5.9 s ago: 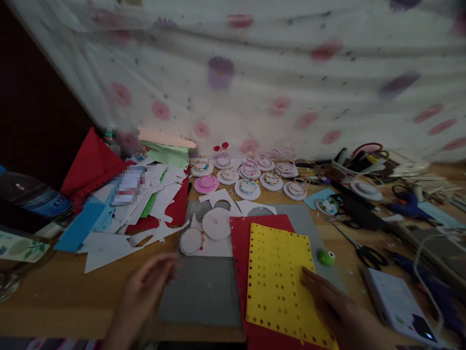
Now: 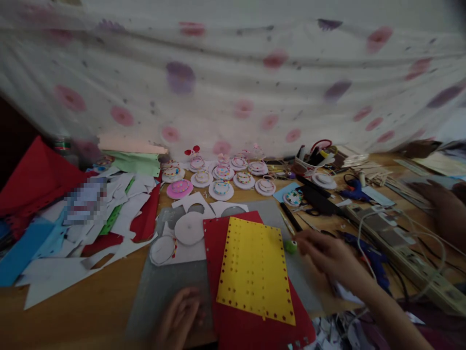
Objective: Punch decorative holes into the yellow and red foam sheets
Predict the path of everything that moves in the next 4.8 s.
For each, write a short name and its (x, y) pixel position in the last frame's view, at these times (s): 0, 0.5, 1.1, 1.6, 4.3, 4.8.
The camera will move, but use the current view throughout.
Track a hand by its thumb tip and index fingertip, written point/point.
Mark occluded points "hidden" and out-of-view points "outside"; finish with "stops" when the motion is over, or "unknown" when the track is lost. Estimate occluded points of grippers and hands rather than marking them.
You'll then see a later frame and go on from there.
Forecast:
yellow perforated foam sheet: (255, 267) (246, 273) (221, 258) (201, 285) (205, 262) (207, 265)
purple craft punch: hidden hidden (278, 271) (260, 273) (262, 296) (255, 294)
red foam sheet: (251, 292) (256, 285) (263, 266) stops
right hand: (295, 240)/(289, 242) (263, 297)/(251, 285) (285, 260)/(274, 257) (256, 286)/(253, 253) (269, 300)/(259, 281) (258, 297)/(252, 283)

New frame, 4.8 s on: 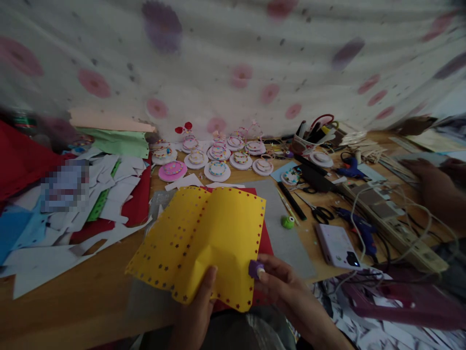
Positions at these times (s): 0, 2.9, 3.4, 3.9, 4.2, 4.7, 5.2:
yellow perforated foam sheet: (205, 245) (194, 240) (175, 242) (228, 270) (225, 272) (230, 279) (237, 271)
purple craft punch: (256, 269) (270, 242) (264, 278) hidden hidden hidden hidden
left hand: (213, 278)/(207, 262) (212, 265)/(204, 250) (186, 269)/(184, 261) (190, 295)/(195, 291) (189, 246)/(181, 226) (203, 282)/(200, 261) (201, 265)/(202, 260)
right hand: (259, 272)/(252, 259) (276, 230)/(253, 237) (264, 281)/(260, 272) (258, 226)/(252, 235) (261, 232)/(263, 249) (270, 237)/(267, 254) (277, 242)/(272, 260)

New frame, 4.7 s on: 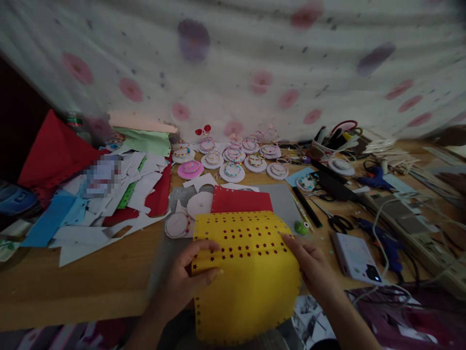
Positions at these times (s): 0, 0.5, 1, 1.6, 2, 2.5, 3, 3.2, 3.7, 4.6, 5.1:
yellow perforated foam sheet: (244, 270) (251, 264) (249, 264) (246, 268) (249, 263) (239, 273) (242, 297) (247, 261) (238, 231) (236, 231) (264, 229)
left hand: (219, 269)/(217, 251) (217, 254)/(219, 250) (219, 270)/(218, 254) (216, 256)/(216, 250) (223, 257)/(216, 258) (248, 307)/(242, 322) (198, 302)/(201, 304) (194, 276)/(203, 268) (202, 255)/(216, 247) (211, 249)/(209, 239) (230, 255)/(229, 264)
right hand: (285, 235)/(281, 252) (292, 241)/(286, 259) (285, 254)/(278, 257) (289, 252)/(301, 272) (295, 234)/(297, 235) (250, 312)/(269, 323) (302, 308)/(318, 333) (324, 282)/(303, 277) (283, 256)/(268, 252) (288, 258)/(280, 242) (255, 254)/(254, 276)

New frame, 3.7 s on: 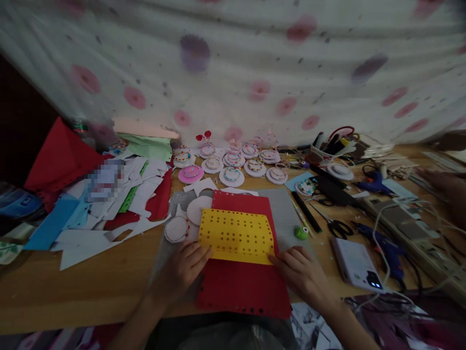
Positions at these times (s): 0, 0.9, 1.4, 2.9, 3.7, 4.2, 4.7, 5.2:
yellow perforated foam sheet: (237, 236) (235, 237) (263, 235) (244, 229) (240, 229) (241, 230) (238, 230) (229, 225)
left hand: (201, 261)/(215, 253) (210, 255)/(208, 245) (228, 261)/(228, 270) (235, 254)/(233, 269) (239, 261)/(236, 281) (238, 265)/(235, 284) (251, 264)/(246, 260) (222, 237)/(222, 238)
right hand: (281, 263)/(267, 258) (286, 264)/(279, 248) (253, 260)/(252, 282) (247, 264)/(242, 264) (244, 259)/(243, 261) (242, 263)/(242, 264) (238, 265)/(236, 258) (241, 266)/(237, 261)

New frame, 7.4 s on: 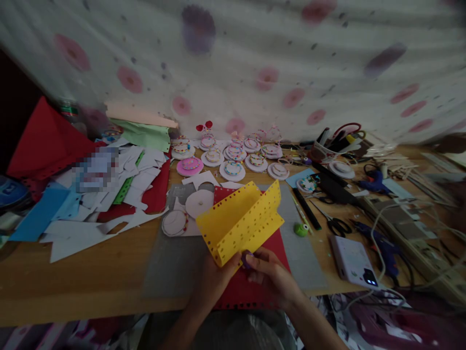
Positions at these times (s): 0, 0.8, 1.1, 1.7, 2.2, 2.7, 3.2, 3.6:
yellow perforated foam sheet: (240, 224) (239, 222) (239, 219) (215, 211) (225, 213) (231, 215) (235, 219) (238, 223)
purple craft punch: (247, 260) (245, 257) (244, 257) (251, 238) (247, 252) stops
left hand: (240, 252)/(239, 244) (251, 257)/(241, 245) (232, 239)/(231, 233) (217, 231)/(214, 225) (229, 241)/(223, 234) (234, 246)/(230, 237) (237, 250)/(236, 244) (247, 270)/(243, 248)
right hand: (246, 257)/(242, 254) (244, 259)/(242, 257) (245, 256)/(240, 251) (247, 236)/(245, 236) (245, 253)/(243, 248) (245, 249)/(242, 245) (248, 253)/(245, 254) (250, 252)/(248, 254)

